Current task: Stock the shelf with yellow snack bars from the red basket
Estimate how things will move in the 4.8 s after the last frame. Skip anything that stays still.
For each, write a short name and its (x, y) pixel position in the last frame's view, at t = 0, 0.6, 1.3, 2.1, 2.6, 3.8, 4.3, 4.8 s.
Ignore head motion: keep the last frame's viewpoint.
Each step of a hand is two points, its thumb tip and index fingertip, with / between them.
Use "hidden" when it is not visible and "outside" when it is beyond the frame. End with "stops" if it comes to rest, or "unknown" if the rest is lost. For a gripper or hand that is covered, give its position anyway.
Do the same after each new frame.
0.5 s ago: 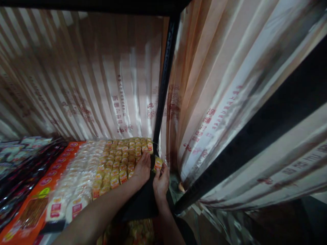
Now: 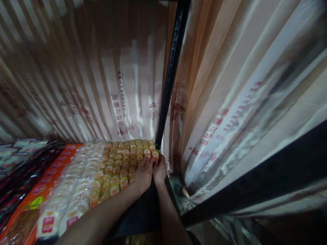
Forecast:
left hand: (151, 172)/(153, 164) (150, 170)/(153, 163) (152, 169)/(154, 162) (155, 201)/(157, 189) outside/(157, 241) unknown
right hand: (158, 160)/(159, 154) (156, 161)/(155, 154) (156, 161)/(157, 153) (160, 189)/(156, 177) (159, 242)/(150, 227) unknown

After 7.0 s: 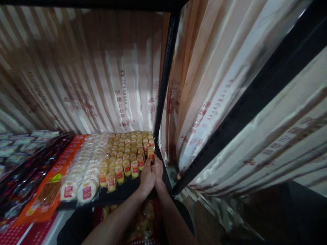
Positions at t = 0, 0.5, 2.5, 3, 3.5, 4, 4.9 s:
yellow snack bar: hidden hidden hidden hidden (130, 220) (137, 221) (152, 174)
left hand: (152, 166)/(151, 159) (152, 166)/(152, 159) (125, 227)/(128, 222) (123, 227)/(128, 221) (125, 225)/(128, 214) (128, 219)/(132, 210) (147, 175)/(149, 167)

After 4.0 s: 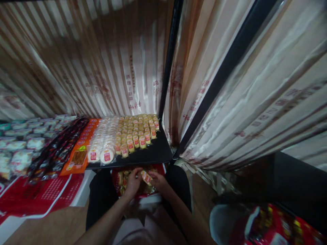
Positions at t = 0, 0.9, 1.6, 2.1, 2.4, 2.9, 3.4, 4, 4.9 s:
yellow snack bar: (147, 178) (158, 147) (163, 134) (160, 129) (159, 129) stops
left hand: (140, 175)/(142, 170) (154, 145)/(155, 140) unknown
right hand: (148, 180)/(147, 174) (159, 148)/(160, 143) (163, 137)/(166, 132) (161, 133)/(164, 127) (161, 132)/(164, 127) (159, 131)/(159, 126) (160, 132)/(158, 127) (161, 143)/(160, 138) (153, 178)/(149, 173)

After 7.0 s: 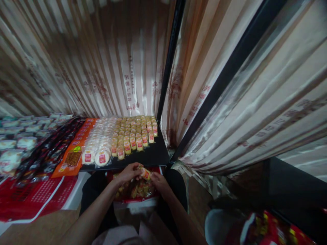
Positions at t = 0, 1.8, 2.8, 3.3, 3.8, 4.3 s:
yellow snack bar: (145, 174) hidden (155, 136) (156, 136) (156, 136) (155, 134)
left hand: (144, 171)/(144, 168) (154, 140)/(156, 137) (152, 140)/(154, 137) (153, 140)/(155, 137) (155, 141)/(156, 139) (155, 143)/(158, 139)

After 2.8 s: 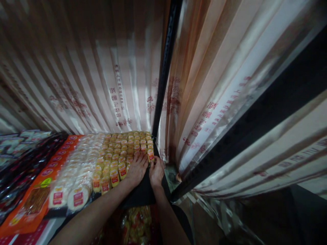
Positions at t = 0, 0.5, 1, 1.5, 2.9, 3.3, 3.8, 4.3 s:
left hand: (146, 166)/(148, 161) (147, 167)/(150, 161) (149, 169)/(151, 164) (150, 171)/(153, 164) (149, 170)/(152, 164) (149, 170)/(152, 164) (149, 170)/(152, 164) (150, 195)/(153, 184)

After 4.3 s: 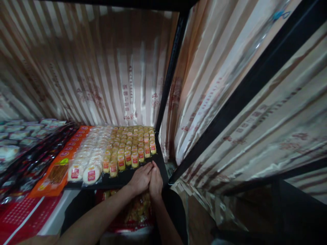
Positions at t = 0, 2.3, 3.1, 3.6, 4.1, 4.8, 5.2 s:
yellow snack bar: hidden hidden (139, 197) (150, 172) (155, 155) (154, 151) (154, 152)
left hand: (152, 176)/(155, 168) (126, 202)/(127, 201) (133, 192)/(137, 186) (146, 171)/(146, 164) (152, 161)/(154, 156) (152, 159)/(153, 153) (151, 162)/(154, 156)

